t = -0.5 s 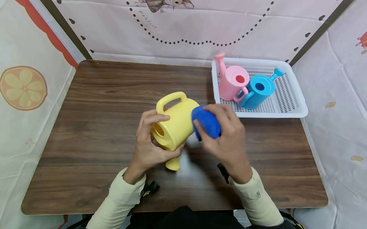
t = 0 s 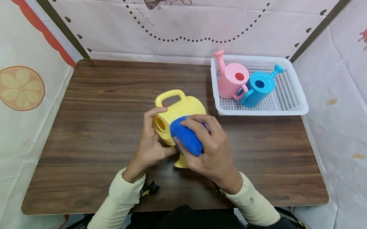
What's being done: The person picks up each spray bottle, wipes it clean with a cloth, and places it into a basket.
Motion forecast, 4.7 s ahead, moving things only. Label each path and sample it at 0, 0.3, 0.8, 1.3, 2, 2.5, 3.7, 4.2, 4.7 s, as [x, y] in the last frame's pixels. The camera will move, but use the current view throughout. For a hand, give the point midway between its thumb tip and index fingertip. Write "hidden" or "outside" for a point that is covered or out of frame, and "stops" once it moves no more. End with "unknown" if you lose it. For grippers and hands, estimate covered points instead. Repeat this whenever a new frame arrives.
yellow watering can: [177, 116] [175, 122] [175, 115] [174, 123] [169, 117] [171, 119] [167, 124] [174, 122] [180, 110]
blue cloth: [186, 135] [204, 122] [186, 136] [203, 123] [208, 125] [196, 140] [210, 129] [205, 125] [180, 143]
left hand: [166, 129] [164, 129] [165, 129] [163, 130] [154, 123] [160, 124] [151, 120] [165, 123] [165, 119]
right hand: [175, 131] [188, 118] [175, 131] [188, 120] [192, 122] [181, 135] [194, 121] [190, 123] [171, 142]

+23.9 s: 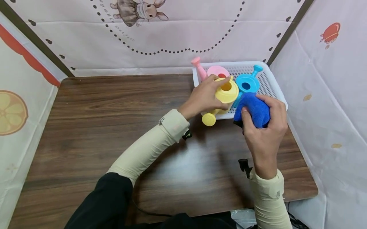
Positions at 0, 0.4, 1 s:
blue cloth: [252, 110] [244, 110] hidden
left hand: [222, 93] [219, 100] unknown
right hand: [243, 101] [234, 102] unknown

